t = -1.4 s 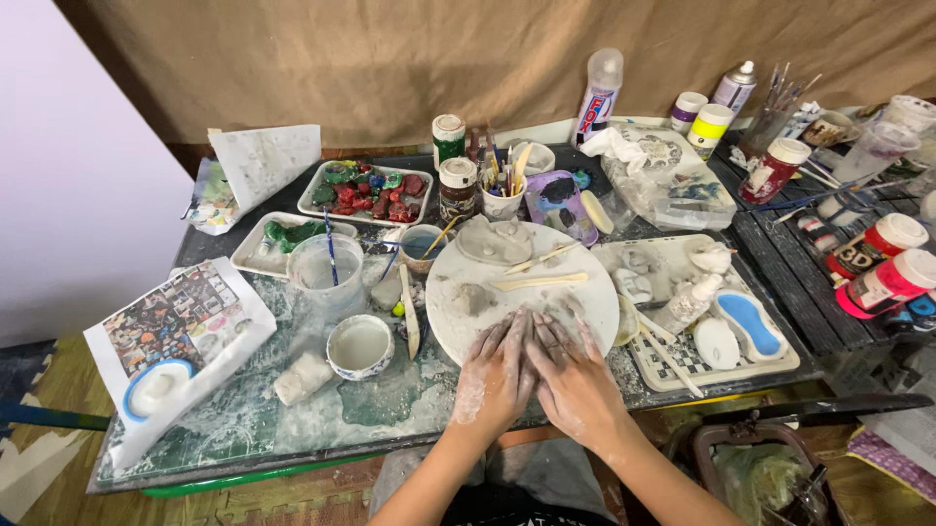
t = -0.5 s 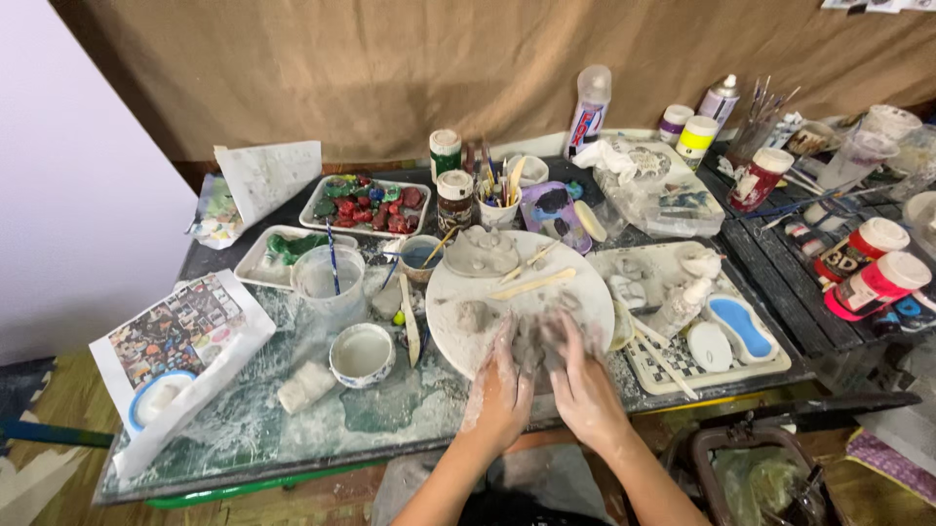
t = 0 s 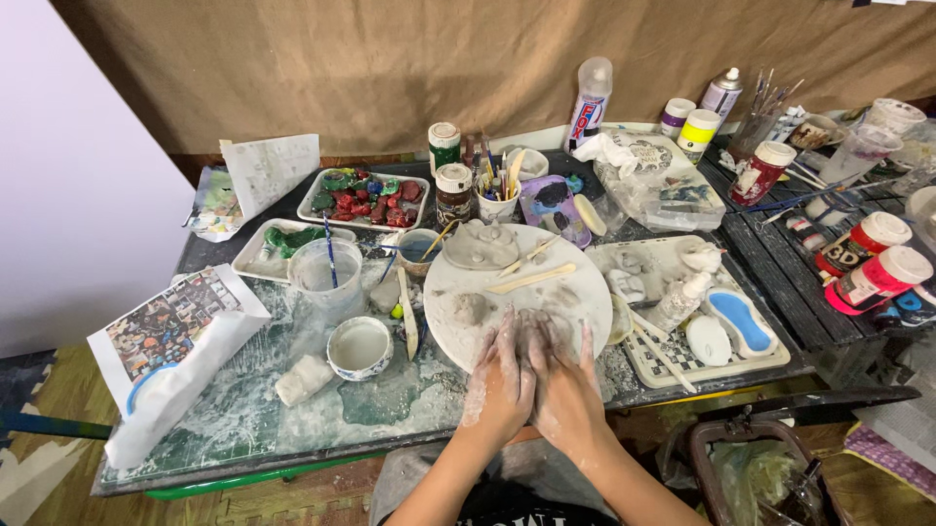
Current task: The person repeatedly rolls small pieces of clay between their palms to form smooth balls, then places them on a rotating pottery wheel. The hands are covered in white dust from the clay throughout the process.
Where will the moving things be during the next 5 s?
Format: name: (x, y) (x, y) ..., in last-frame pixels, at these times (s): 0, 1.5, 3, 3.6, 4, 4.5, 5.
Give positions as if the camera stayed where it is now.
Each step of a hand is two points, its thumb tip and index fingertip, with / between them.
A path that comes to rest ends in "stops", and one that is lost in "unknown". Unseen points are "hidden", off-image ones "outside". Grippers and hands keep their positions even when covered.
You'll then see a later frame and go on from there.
small piece of gray clay: hidden hidden hidden hidden (564, 275) (411, 348) hidden
left hand: (526, 370)/(507, 310) (540, 358)/(503, 312) (461, 332)/(462, 303) (469, 337)/(475, 316) (461, 328)/(459, 301) (368, 338)/(383, 315) (251, 393)/(261, 363)
right hand: (531, 374)/(540, 317) (564, 371)/(559, 291) (593, 303)/(593, 276) (543, 273)/(555, 261) (551, 286)/(557, 266) (431, 379)/(425, 349) (347, 375)/(333, 349)

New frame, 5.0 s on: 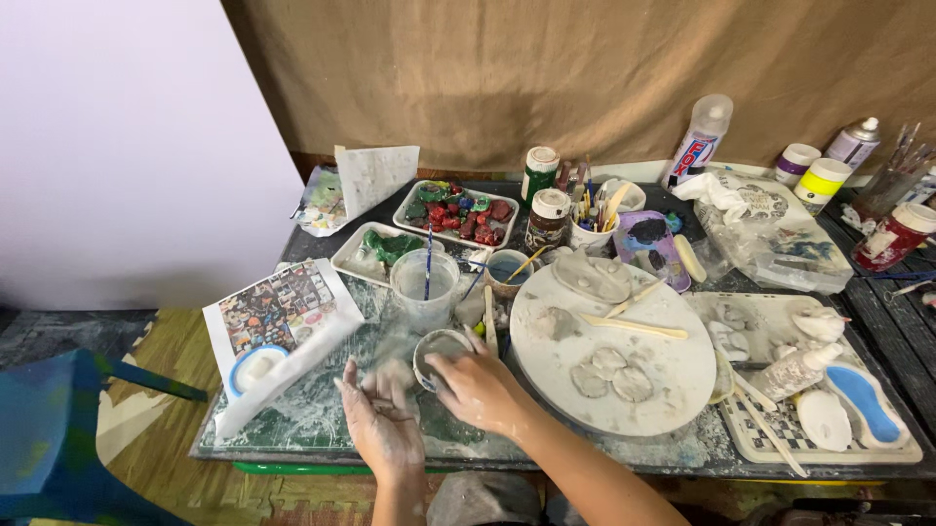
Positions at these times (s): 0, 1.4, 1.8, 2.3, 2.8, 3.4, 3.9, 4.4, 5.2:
left hand: (345, 384)/(354, 356) (439, 357)/(454, 324) (455, 351)/(463, 326) (459, 376)/(488, 311) (474, 354)/(508, 303) (583, 324)/(606, 306) (590, 319)/(632, 291) (629, 327)/(643, 312) (622, 318)/(656, 315)
right hand: (434, 384)/(425, 356) (501, 323)/(498, 304) (504, 424)/(491, 386) (515, 403)/(498, 353) (538, 379)/(520, 330) (606, 357)/(609, 295) (643, 344)/(658, 296) (686, 342)/(696, 271) (662, 283)/(657, 224)

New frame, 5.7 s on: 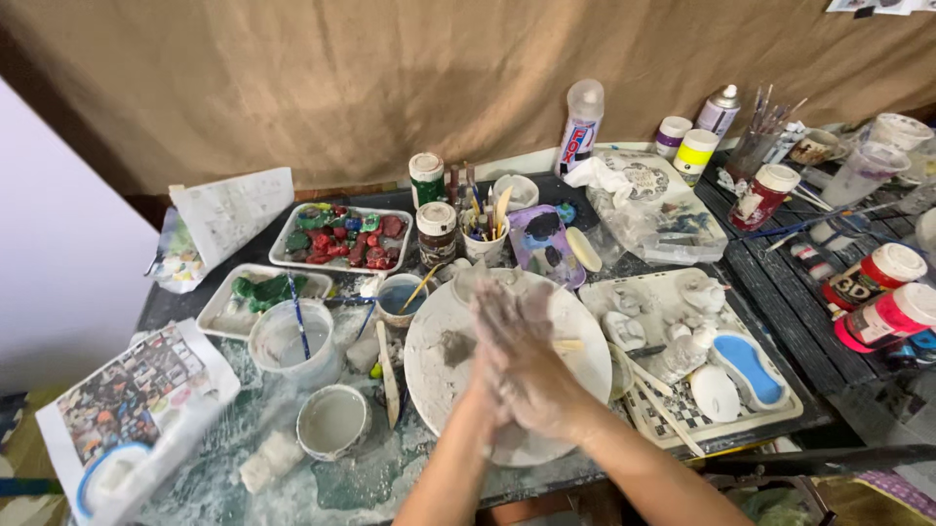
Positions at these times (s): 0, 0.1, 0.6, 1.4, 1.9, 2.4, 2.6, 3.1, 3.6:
small piece of gray clay: hidden hidden hidden (538, 294) (462, 406) (382, 427) (348, 413) (347, 419) (374, 417)
left hand: (497, 318)/(529, 300) (504, 326)/(536, 311) (489, 335)/(519, 305) (435, 358)/(446, 332) (435, 374)/(456, 340) (313, 396)/(307, 370) (267, 422)/(273, 394) (312, 420)/(333, 408) (304, 425)/(314, 398)
right hand: (497, 375)/(475, 302) (511, 333)/(499, 272) (483, 345)/(485, 276) (544, 305)/(547, 283) (478, 419)/(479, 401) (394, 455)/(390, 429) (361, 431)/(356, 408) (351, 438)/(355, 415) (384, 433)/(381, 413)

